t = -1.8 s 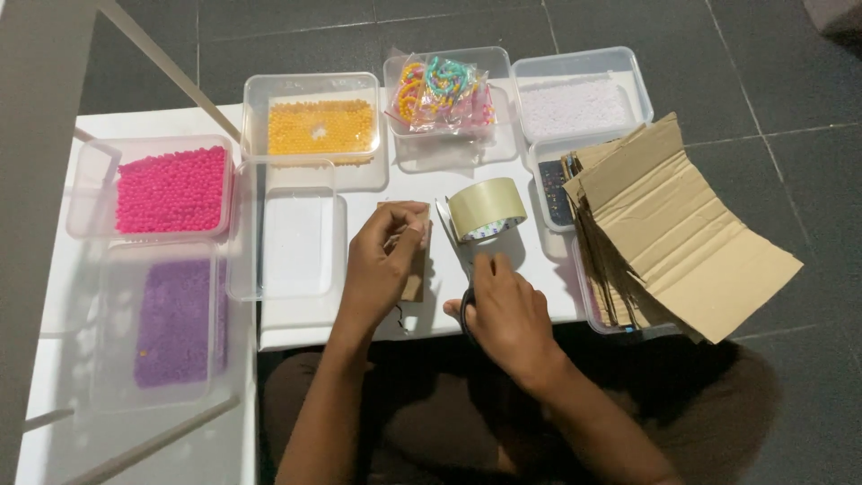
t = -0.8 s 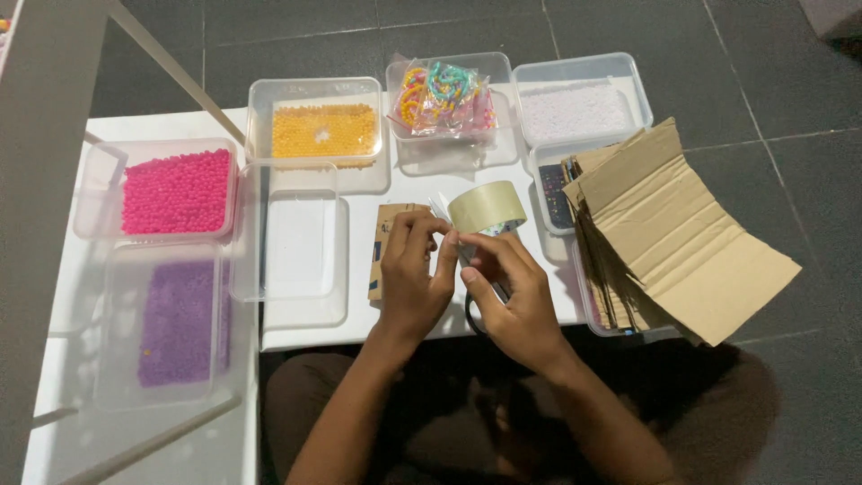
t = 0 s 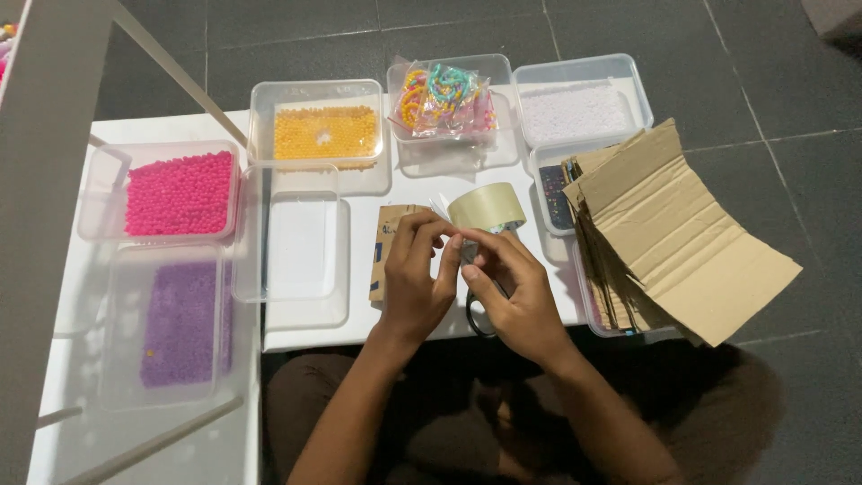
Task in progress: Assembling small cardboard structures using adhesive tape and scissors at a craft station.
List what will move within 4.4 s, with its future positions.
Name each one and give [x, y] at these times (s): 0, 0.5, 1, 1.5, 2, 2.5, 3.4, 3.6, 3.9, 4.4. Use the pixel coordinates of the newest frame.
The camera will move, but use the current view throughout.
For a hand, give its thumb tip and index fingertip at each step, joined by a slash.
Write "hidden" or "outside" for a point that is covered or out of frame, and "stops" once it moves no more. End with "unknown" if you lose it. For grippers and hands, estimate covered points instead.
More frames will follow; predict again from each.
small folded cardboard tube: [397, 255] [407, 252] [413, 249] [416, 255] [411, 254] [436, 278] [437, 294] stops
small piece of clear tape: [467, 249] [487, 246] [501, 244] [501, 247] [501, 250] [484, 266] [472, 288] [473, 288] [473, 286] [475, 281]
left hand: [461, 236]/[459, 233] [435, 227]/[431, 217] [436, 235]/[391, 203] [431, 244]/[387, 201] [433, 250]/[393, 188] [457, 297]/[441, 210] [467, 298]/[457, 260] [462, 287]/[458, 260] [462, 286]/[454, 264] [465, 273]/[451, 272]
right hand: [464, 268]/[458, 231] [485, 251]/[495, 228] [494, 242]/[512, 239] [499, 242]/[508, 242] [499, 254]/[509, 242] [491, 276]/[496, 263] [483, 295]/[492, 257] stops

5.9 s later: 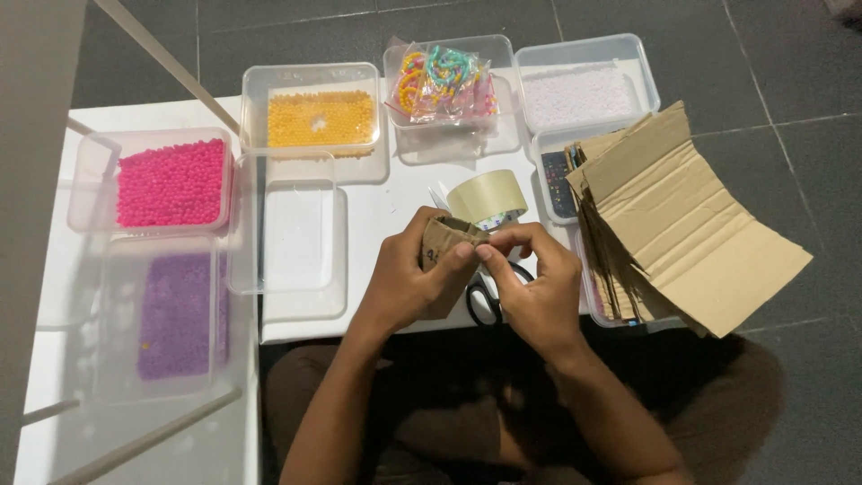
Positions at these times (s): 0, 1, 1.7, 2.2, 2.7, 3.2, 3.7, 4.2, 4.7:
small folded cardboard tube: [447, 264] [454, 270] [456, 266] [456, 263] [456, 262] [454, 262] [451, 265] [445, 258] [412, 252]
left hand: [471, 246]/[455, 233] [456, 226]/[462, 229] [449, 222]/[463, 225] [459, 226]/[464, 225] [468, 233]/[465, 226] [438, 219]/[460, 226] [456, 239]/[461, 226] [461, 264]/[458, 229] [420, 213]/[394, 190]
right hand: [476, 247]/[489, 245] [471, 241]/[471, 229] [469, 239]/[469, 226] [475, 237]/[470, 229] [468, 240]/[467, 226] [472, 239]/[466, 220] [469, 251]/[465, 222] [466, 259]/[468, 230] [511, 226]/[511, 204]

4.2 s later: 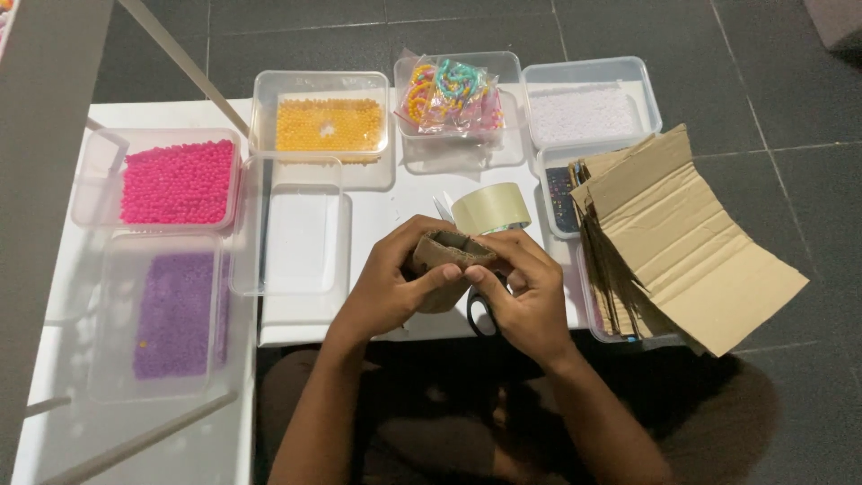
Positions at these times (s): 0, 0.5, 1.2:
small folded cardboard tube: [446, 267] [413, 260] [405, 264]
roll of clear tape: [492, 212] [492, 212] [482, 234]
left hand: [462, 274]/[460, 239] [423, 222]/[397, 199] [428, 225]/[425, 199]
right hand: [467, 269]/[469, 240] [512, 238]/[513, 217] [484, 256]/[494, 233]

